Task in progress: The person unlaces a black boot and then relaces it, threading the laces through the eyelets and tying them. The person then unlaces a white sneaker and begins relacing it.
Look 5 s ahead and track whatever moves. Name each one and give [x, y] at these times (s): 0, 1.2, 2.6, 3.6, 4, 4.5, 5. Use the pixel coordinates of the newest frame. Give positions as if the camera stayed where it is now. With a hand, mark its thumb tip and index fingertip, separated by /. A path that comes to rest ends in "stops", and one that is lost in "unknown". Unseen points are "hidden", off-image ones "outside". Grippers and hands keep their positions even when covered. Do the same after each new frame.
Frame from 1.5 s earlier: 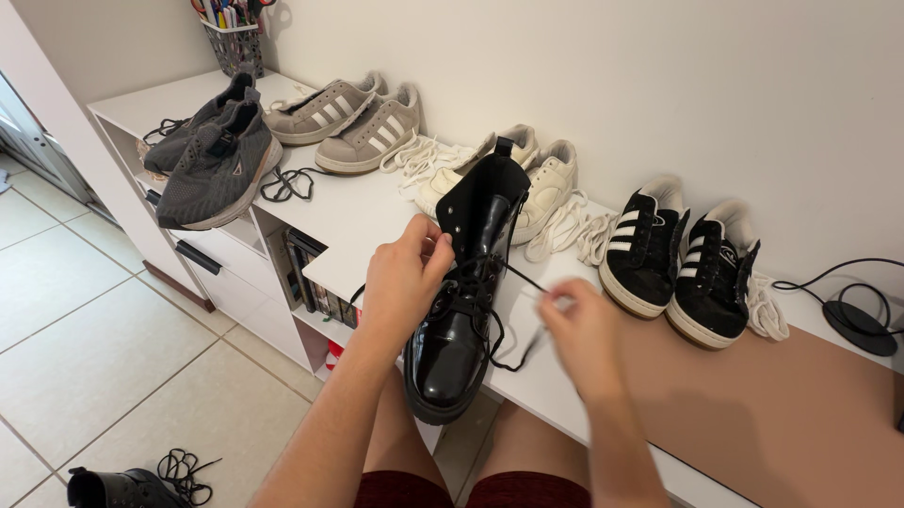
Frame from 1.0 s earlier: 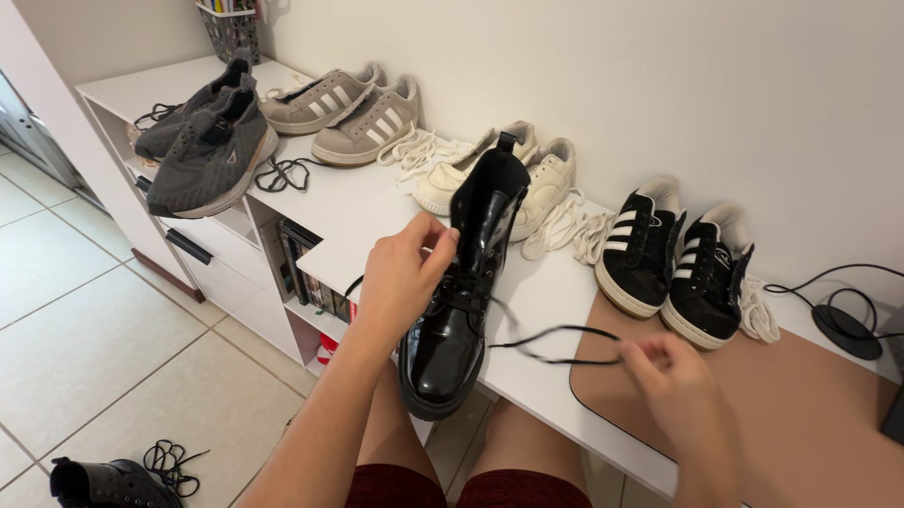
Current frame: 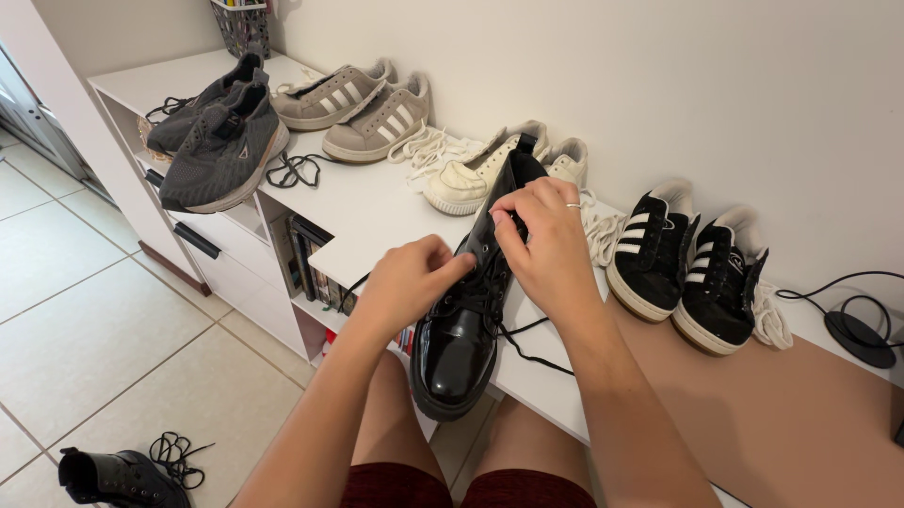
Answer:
glossy black boot: [473, 286] [470, 286] [474, 283] [492, 280] [500, 275] [503, 276] [498, 291]
black boot lace: [477, 303] [473, 299] [456, 287] [436, 276] [407, 263] [490, 295] [490, 304]
left hand: [462, 264]/[438, 279] [453, 272]/[446, 271] [431, 251]/[429, 252] [366, 255]/[370, 251] [509, 291]/[493, 278] [503, 289]/[493, 280] [504, 308]/[484, 295]
right hand: [500, 217]/[500, 214] [497, 220]/[497, 216] [502, 216]/[504, 212] [506, 199]/[504, 192] [543, 234]/[554, 189] [526, 218]/[531, 205] [515, 233]/[522, 216]

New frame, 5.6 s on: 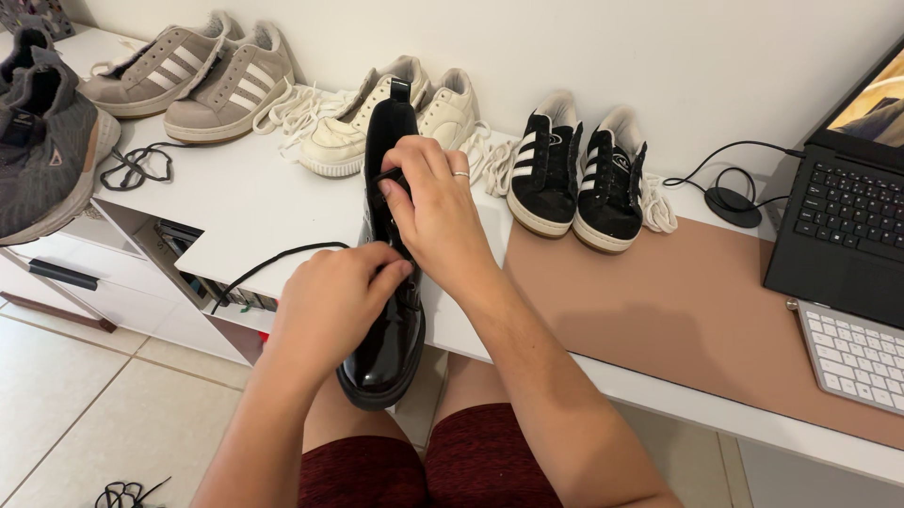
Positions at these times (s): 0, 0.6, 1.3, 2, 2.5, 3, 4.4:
black boot lace: [393, 275] [409, 283] [426, 325] [431, 354] [374, 302] [380, 283] [362, 280]
left hand: [411, 267]/[395, 269] [436, 332]/[426, 335] [444, 465]/[452, 453] [442, 463]/[417, 489] [452, 408]/[436, 378] [354, 271]/[360, 264] [333, 255]/[326, 263]
right hand: [387, 188]/[386, 167] [391, 182]/[392, 164] [393, 182]/[395, 163] [394, 184]/[395, 169] [417, 237]/[422, 243] [391, 250]/[391, 238] [379, 231]/[397, 241]

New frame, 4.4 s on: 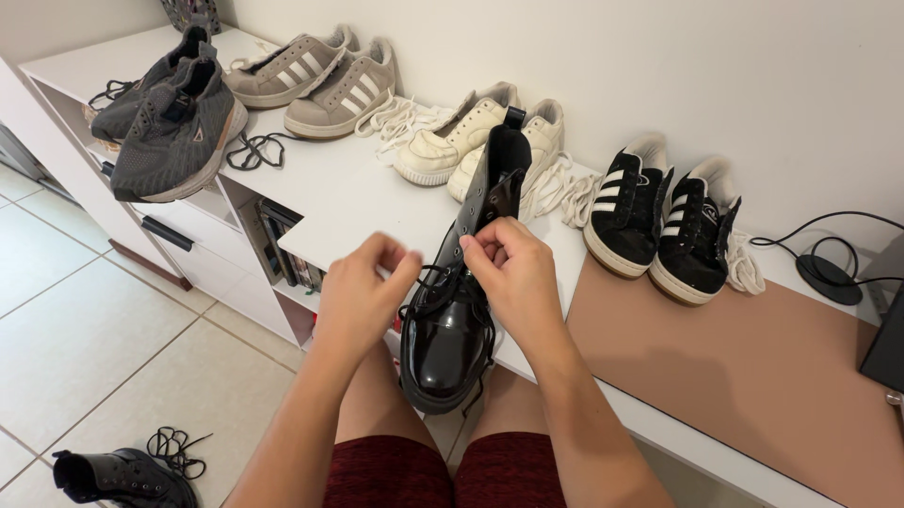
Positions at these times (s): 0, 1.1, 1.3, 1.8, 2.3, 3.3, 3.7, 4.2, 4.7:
black boot lace: [435, 286] [417, 283] [441, 286] [417, 283] [392, 312] [476, 300] [475, 304] [474, 302] [484, 296]
left hand: [416, 259]/[407, 265] [353, 250]/[343, 225] [425, 279]/[431, 264] [326, 257]/[318, 231] [338, 247]/[331, 236] [466, 300]/[459, 279] [477, 319]/[465, 259] stops
right hand: [463, 243]/[476, 255] [463, 244]/[477, 258] [461, 246]/[475, 256] [466, 244]/[478, 256] [482, 243]/[474, 248] [489, 298]/[493, 286] [485, 304]/[487, 293] [488, 305]/[486, 292] [501, 297]/[499, 282]

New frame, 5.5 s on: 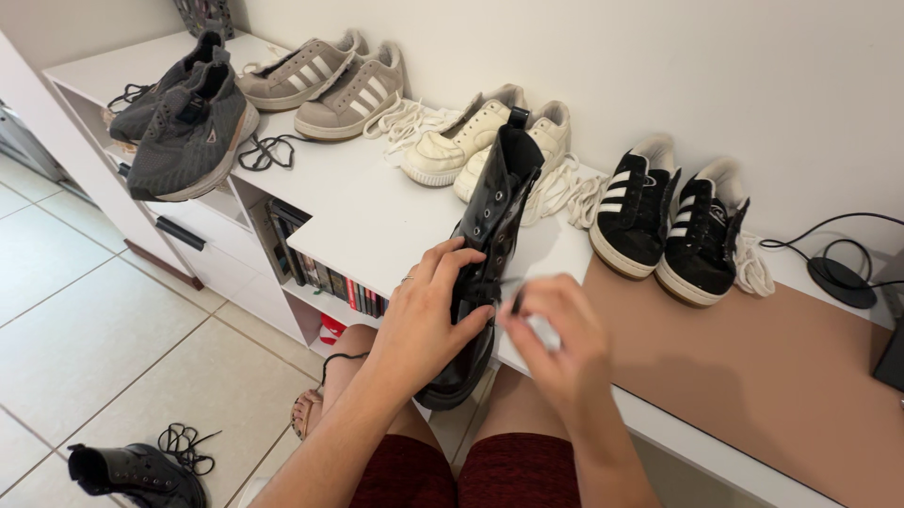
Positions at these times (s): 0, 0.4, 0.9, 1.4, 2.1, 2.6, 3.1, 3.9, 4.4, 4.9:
black boot lace: [497, 292] [504, 284] [511, 286] [491, 330] [502, 354] [487, 367] [458, 305] [459, 318] [461, 328] [458, 312]
left hand: [483, 312]/[473, 256] [481, 308]/[474, 253] [487, 313]/[476, 256] [485, 313]/[474, 255] [480, 315]/[473, 257] [474, 317]/[466, 252] [446, 307]/[444, 300] [446, 303]/[443, 288] [460, 312]/[437, 294] [453, 306]/[442, 309]
right hand: [502, 311]/[508, 303] [515, 294]/[517, 282] [507, 285]/[500, 277] [461, 366]/[443, 355] [528, 328]/[518, 325] [511, 371]/[502, 350] [484, 281]/[471, 270] stops

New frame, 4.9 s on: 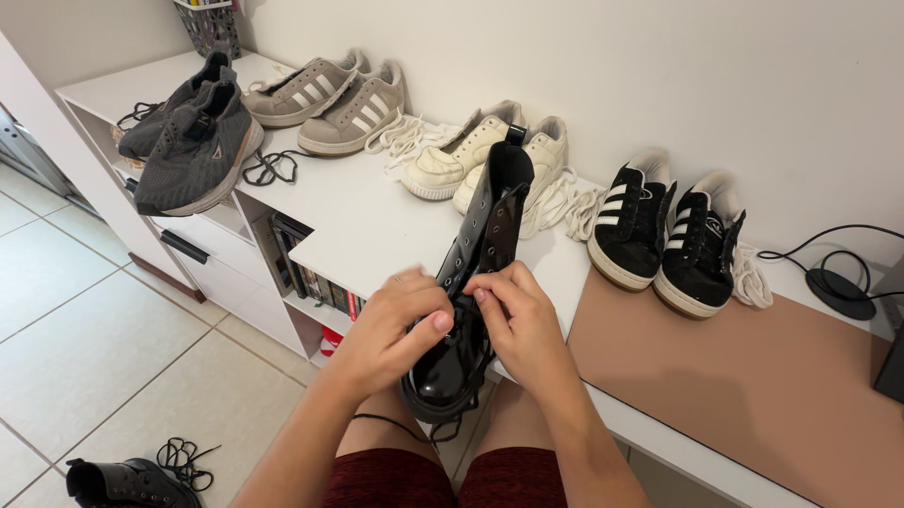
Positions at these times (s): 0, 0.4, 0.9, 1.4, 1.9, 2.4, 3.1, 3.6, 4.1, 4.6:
black boot lace: [456, 325] [456, 302] [435, 307] [454, 326] [375, 336] [392, 344] [360, 331] [448, 356] [475, 333] [598, 387]
left hand: [451, 320]/[441, 322] [449, 302]/[450, 282] [428, 286]/[433, 278] [431, 306]/[431, 255] [372, 299]/[394, 271] [423, 288]/[428, 276] [369, 265]/[375, 240] [415, 336]/[432, 309] [474, 356]/[478, 293] [476, 340]/[480, 328]
right hand: [480, 291]/[470, 287] [466, 325]/[466, 294] [485, 300]/[467, 292] [456, 286]/[451, 273] [427, 327]/[421, 292] [442, 322]/[432, 279] [480, 317]/[461, 297] [477, 330]/[479, 317] [499, 326]/[496, 317] [729, 429]/[741, 412]

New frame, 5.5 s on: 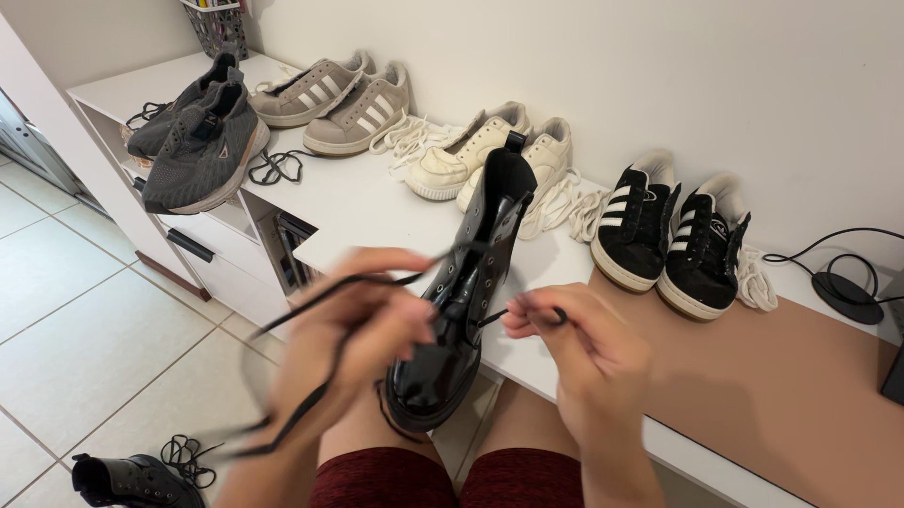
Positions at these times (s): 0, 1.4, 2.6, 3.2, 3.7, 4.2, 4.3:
glossy black boot: [465, 292] [459, 270] [478, 316] stops
black boot lace: [360, 317] [368, 318] [356, 363] [472, 354] [387, 379] [558, 296] [551, 301]
left hand: [416, 310]/[419, 268] [413, 300]/[428, 274] [329, 316]/[307, 342] [351, 436]/[362, 404] [383, 337]/[379, 318] [334, 411]/[353, 426] [320, 379]/[338, 377]
right hand: [541, 312]/[527, 301] [506, 316]/[505, 311] [379, 365]/[376, 392] [608, 219]/[580, 258] [354, 386]/[358, 321] [588, 214]/[580, 175] [564, 230]/[559, 192]

